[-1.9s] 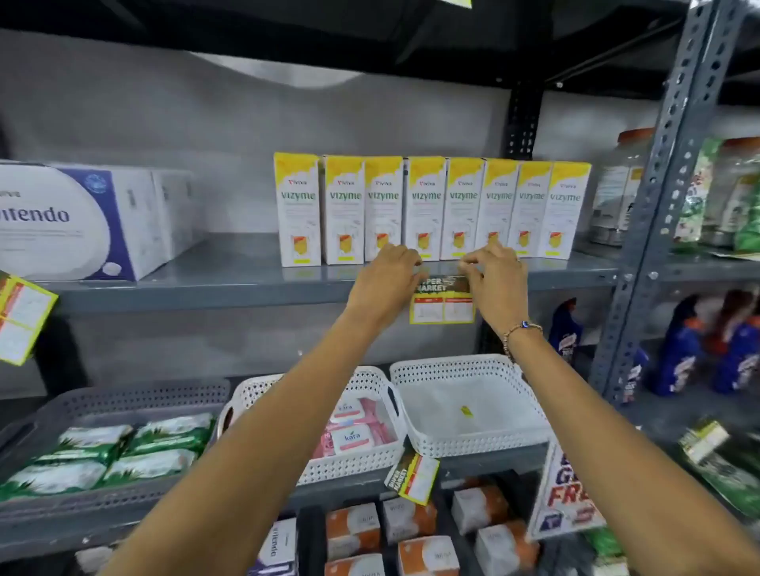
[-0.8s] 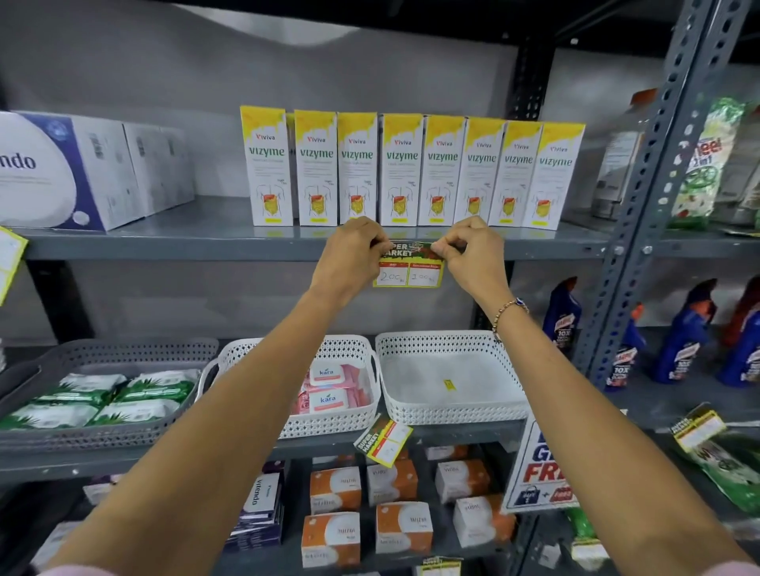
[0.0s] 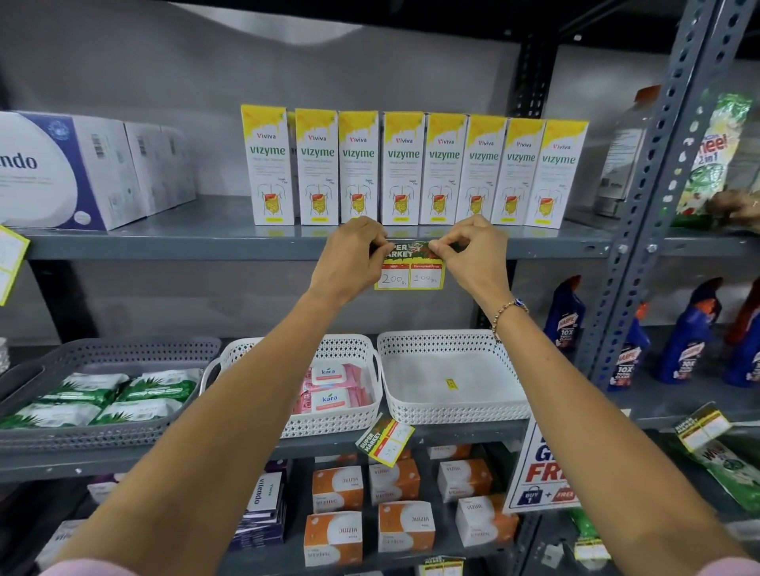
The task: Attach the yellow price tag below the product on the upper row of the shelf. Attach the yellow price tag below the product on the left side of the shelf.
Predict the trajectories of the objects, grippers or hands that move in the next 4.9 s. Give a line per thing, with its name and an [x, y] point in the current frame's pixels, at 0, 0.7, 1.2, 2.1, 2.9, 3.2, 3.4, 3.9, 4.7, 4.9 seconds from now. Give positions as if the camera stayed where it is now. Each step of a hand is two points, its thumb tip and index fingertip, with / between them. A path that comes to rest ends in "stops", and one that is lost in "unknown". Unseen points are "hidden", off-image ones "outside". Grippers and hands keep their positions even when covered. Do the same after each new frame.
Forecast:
yellow supermarket price tag: [410, 265] [410, 265] [411, 264] [413, 268] [445, 271] [445, 271] [445, 271] hidden hidden hidden
left hand: [387, 246]/[383, 250] [387, 245]/[380, 249] [381, 242]/[379, 244] [408, 246]/[390, 241] [309, 225]/[311, 224] [115, 209]/[116, 206] outside outside outside outside
right hand: [431, 243]/[436, 245] [431, 242]/[438, 244] [440, 243]/[443, 247] [414, 239]/[429, 231] [336, 233]/[332, 230] [173, 224]/[167, 219] [61, 213]/[55, 209] outside outside outside/[4, 231]

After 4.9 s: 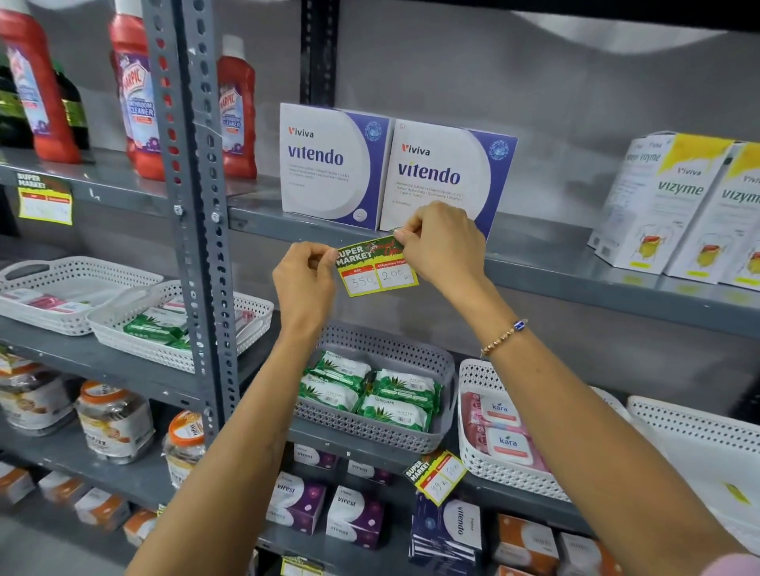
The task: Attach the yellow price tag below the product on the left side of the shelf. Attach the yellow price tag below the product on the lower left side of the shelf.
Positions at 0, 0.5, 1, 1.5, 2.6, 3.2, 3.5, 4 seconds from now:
yellow supermarket price tag: [375, 266] [368, 268] [371, 269] [371, 268] [370, 267] [369, 286] stops
left hand: [331, 250]/[333, 254] [337, 233]/[335, 238] [341, 233]/[339, 231] [344, 234]/[340, 232] [376, 241]/[355, 226] [330, 237]/[330, 220] [382, 373]/[375, 383] [403, 470]/[400, 484]
right hand: [402, 231]/[407, 240] [406, 245]/[411, 257] [409, 242]/[412, 254] [411, 243]/[415, 258] [376, 236]/[411, 229] [426, 254]/[435, 256] [451, 370]/[458, 373] [454, 467]/[458, 469]

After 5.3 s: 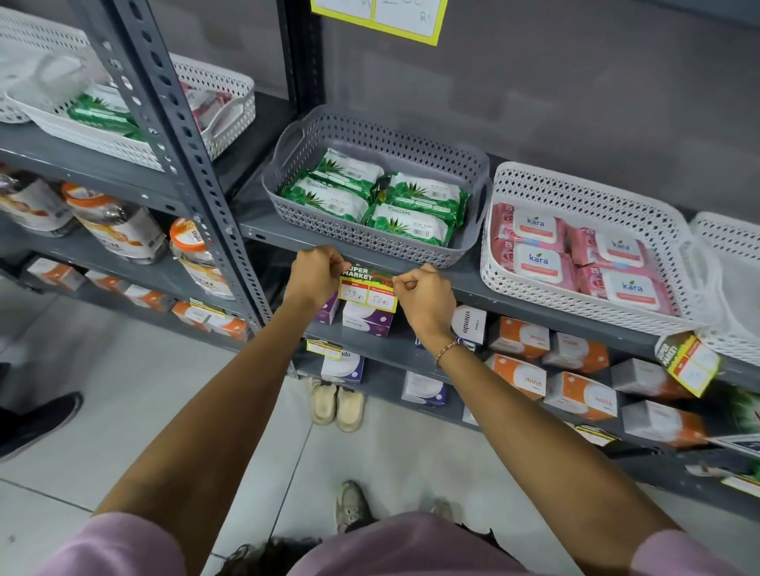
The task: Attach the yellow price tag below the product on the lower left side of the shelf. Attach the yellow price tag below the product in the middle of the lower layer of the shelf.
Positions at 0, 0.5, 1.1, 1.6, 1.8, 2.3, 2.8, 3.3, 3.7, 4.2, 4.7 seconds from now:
yellow supermarket price tag: [688, 362] [688, 362] [688, 362] [688, 362] [688, 362] [688, 362] [688, 362] [688, 362] [688, 362] [699, 362] [687, 388]
left hand: [344, 265]/[338, 269] [343, 261]/[341, 262] [344, 259]/[340, 260] [342, 260]/[340, 260] [340, 260]/[340, 258] [361, 268]/[348, 258] [356, 265]/[348, 262] [357, 272]/[358, 270] [554, 312]/[539, 315] [673, 346]/[652, 377] [650, 363]/[647, 371]
right hand: [395, 279]/[396, 289] [399, 279]/[402, 290] [400, 279]/[403, 291] [400, 283]/[403, 293] [401, 280]/[406, 289] [394, 280]/[409, 292] [385, 271]/[412, 284] [424, 287]/[448, 306] [572, 325]/[585, 340] [736, 363]/[735, 368] [727, 364]/[722, 356]

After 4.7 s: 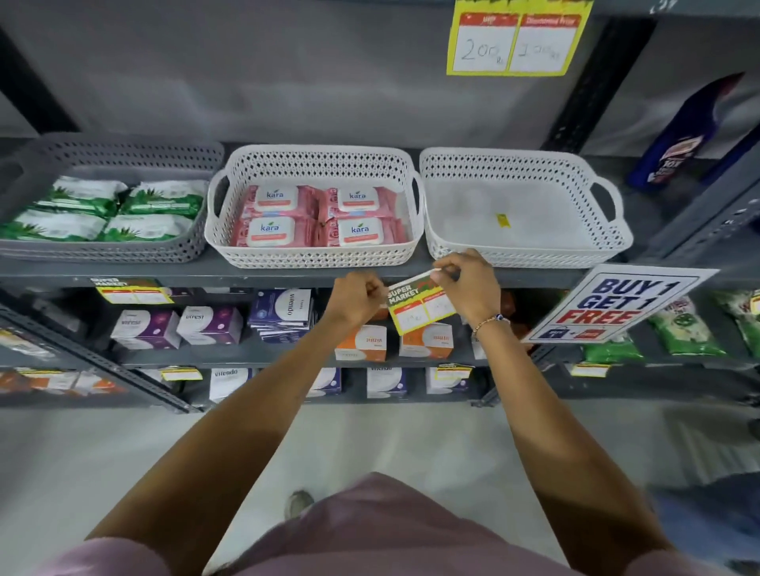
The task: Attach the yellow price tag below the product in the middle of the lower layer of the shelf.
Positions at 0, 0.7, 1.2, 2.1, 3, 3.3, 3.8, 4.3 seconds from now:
yellow supermarket price tag: [419, 303] [344, 305] [326, 294] stops
left hand: [381, 291]/[383, 299] [318, 289]/[313, 295] [292, 278]/[291, 286] [296, 283]/[290, 290] [294, 278]/[276, 289] [316, 274]/[293, 285] [306, 279]/[282, 290] [292, 277]/[272, 288]
right hand: [435, 273]/[434, 267] [366, 287]/[369, 292] [354, 282]/[352, 288] [350, 281]/[354, 289] [345, 279]/[364, 285] [322, 277]/[361, 279] [338, 275]/[366, 282] [352, 278]/[370, 286]

